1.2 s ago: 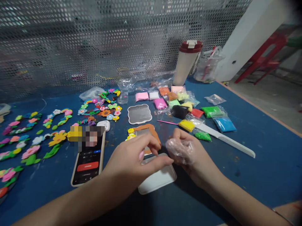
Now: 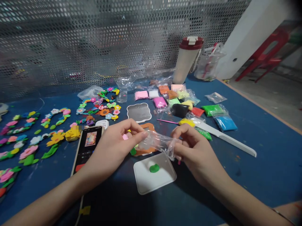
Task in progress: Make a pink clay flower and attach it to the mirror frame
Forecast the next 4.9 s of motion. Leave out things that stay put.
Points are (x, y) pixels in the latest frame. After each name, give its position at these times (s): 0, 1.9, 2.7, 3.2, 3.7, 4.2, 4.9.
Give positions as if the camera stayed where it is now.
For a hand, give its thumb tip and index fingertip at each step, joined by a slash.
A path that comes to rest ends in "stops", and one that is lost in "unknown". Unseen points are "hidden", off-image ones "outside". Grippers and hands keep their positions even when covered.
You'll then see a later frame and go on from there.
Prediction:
clear plastic bag: (159, 143) (155, 133) (160, 137) (154, 163) (156, 167) (157, 167) (196, 109)
pink clay lump: (126, 137) (126, 146) (129, 147) (130, 147) (136, 154) (140, 153) (147, 152)
left hand: (147, 132)/(144, 139) (148, 137)/(144, 139) (153, 141)/(143, 151) (154, 144)/(152, 156) (155, 148)/(153, 158) (154, 146)/(153, 163) (154, 136)/(149, 158)
right hand: (167, 144)/(175, 141) (189, 132)/(181, 132) (174, 137)/(175, 140) (164, 148)/(168, 140) (163, 148)/(166, 156) (161, 150)/(163, 163) (200, 97)/(198, 102)

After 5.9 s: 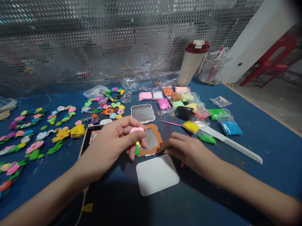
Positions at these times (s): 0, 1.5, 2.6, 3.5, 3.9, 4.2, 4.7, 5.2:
pink clay lump: (136, 131) (144, 135) (153, 164) (151, 171) (148, 169) (143, 171) (135, 174) (134, 177)
small pink clay ball: hidden hidden hidden hidden (170, 172) (169, 169) (168, 165) (167, 163)
left hand: (147, 130)/(144, 135) (150, 133)/(156, 134) (173, 166)/(166, 173) (175, 171)/(170, 175) (169, 172)/(164, 176) (153, 164)/(150, 180) (150, 166)/(147, 178) (152, 172)/(158, 171)
right hand: (167, 150)/(162, 154) (169, 140)/(169, 138) (166, 166)/(168, 166) (172, 170)/(172, 173) (166, 174)/(169, 177) (166, 162)/(160, 161) (164, 167)/(163, 169) (165, 163)/(161, 164)

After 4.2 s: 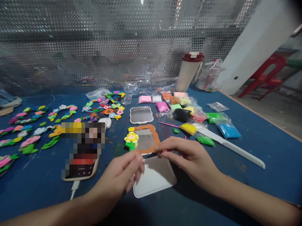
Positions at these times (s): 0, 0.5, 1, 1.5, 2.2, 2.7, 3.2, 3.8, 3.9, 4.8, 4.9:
pink clay lump: (137, 164) (129, 169) (127, 172) (128, 172) (128, 172) (128, 171) (129, 170) (129, 171) (128, 170) hidden hidden
small pink clay ball: (164, 162) (164, 160) (163, 158) (162, 156) (160, 158) hidden hidden (161, 161) (161, 161) (159, 163) (160, 164)
small pink clay ball: hidden (142, 161) (143, 166) (141, 162) hidden hidden (146, 165) (146, 169) hidden hidden hidden
left hand: (148, 156)/(144, 174) (145, 161)/(141, 174) (146, 169)/(153, 167) (144, 162)/(151, 170) (147, 167)/(153, 173) (146, 166)/(152, 174) (146, 165)/(152, 168) (149, 171)/(149, 171) (147, 167)/(150, 169) (146, 165)/(149, 169) (146, 166)/(148, 170)
right hand: (161, 154)/(155, 153) (160, 162)/(158, 163) (160, 158)/(157, 159) (160, 157)/(155, 158) (159, 158)/(157, 161) (159, 158)/(152, 159) (159, 159)/(154, 162) (158, 164)/(157, 167) (158, 162)/(155, 166) (157, 165)/(157, 168) (157, 166)/(158, 168)

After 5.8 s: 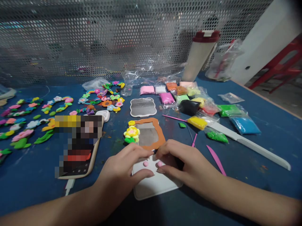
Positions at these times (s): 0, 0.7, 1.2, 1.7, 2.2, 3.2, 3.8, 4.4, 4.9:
pink clay lump: hidden hidden (136, 174) (156, 182) (154, 180) (131, 163) (148, 172) (143, 172) (148, 169)
small pink clay ball: hidden hidden hidden hidden hidden (169, 172) (164, 174) (168, 167) (170, 161)
left hand: (149, 169)/(152, 156) (145, 173)/(144, 164) (146, 176)/(143, 185) (165, 190)/(157, 187) (161, 184)/(154, 190) (147, 163)/(143, 173) (159, 174)/(155, 180) (155, 171)/(150, 178) (150, 164)/(148, 174)
right hand: (160, 166)/(158, 164) (161, 167)/(153, 163) (173, 158)/(159, 155) (159, 189)/(160, 185) (162, 188)/(157, 185) (166, 173)/(163, 177) (162, 178)/(159, 174) (163, 183)/(161, 189) (162, 164)/(163, 166)

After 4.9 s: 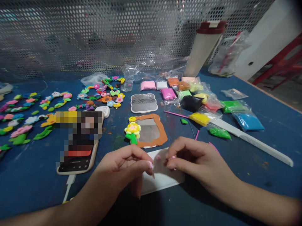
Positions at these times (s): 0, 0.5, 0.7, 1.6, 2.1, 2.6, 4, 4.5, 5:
pink clay lump: (151, 166) (150, 163) (150, 161) (147, 161) (149, 162) (148, 162) (148, 161) (150, 165) (156, 181)
small pink clay ball: (173, 157) (170, 153) (173, 157) (172, 150) hidden hidden (165, 157) stops
left hand: (152, 161)/(151, 170) (152, 159)/(151, 167) (152, 156)/(154, 166) (153, 159)/(153, 167) (152, 158)/(152, 166) (150, 157)/(152, 166) (157, 165)/(155, 159) (159, 170)/(151, 166) (164, 182)/(150, 169)
right hand: (165, 160)/(166, 162) (167, 155)/(162, 156) (167, 158)/(165, 161) (169, 153)/(165, 155) (168, 157)/(164, 161) (168, 148)/(166, 154) (168, 156)/(169, 161) (170, 151)/(168, 157) (166, 188)/(155, 183)

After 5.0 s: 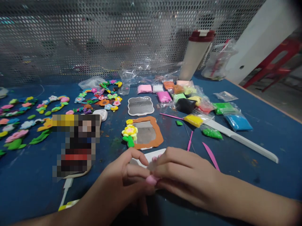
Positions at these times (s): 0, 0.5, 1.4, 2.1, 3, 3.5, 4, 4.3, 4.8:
pink clay lump: (151, 180) (152, 179) (149, 171) (152, 177) (144, 170) (145, 174) (145, 178) (147, 179) hidden
small pink clay ball: hidden hidden (170, 164) (164, 175) (172, 143) (172, 145) (170, 146) (176, 146) (175, 146)
left hand: (158, 180)/(146, 169) (160, 180)/(153, 172) (156, 172)/(153, 166) (163, 177)/(154, 168) (152, 169)/(150, 173) (154, 173)/(152, 177) (156, 179)/(154, 184) (157, 179)/(154, 185) (157, 180)/(154, 187)
right hand: (161, 185)/(151, 181) (161, 181)/(158, 183) (164, 163)/(162, 168) (159, 179)/(156, 180) (165, 146)/(164, 147) (165, 148)/(169, 149) (169, 148)/(164, 148) (168, 147)/(169, 146) (167, 149)/(169, 152)

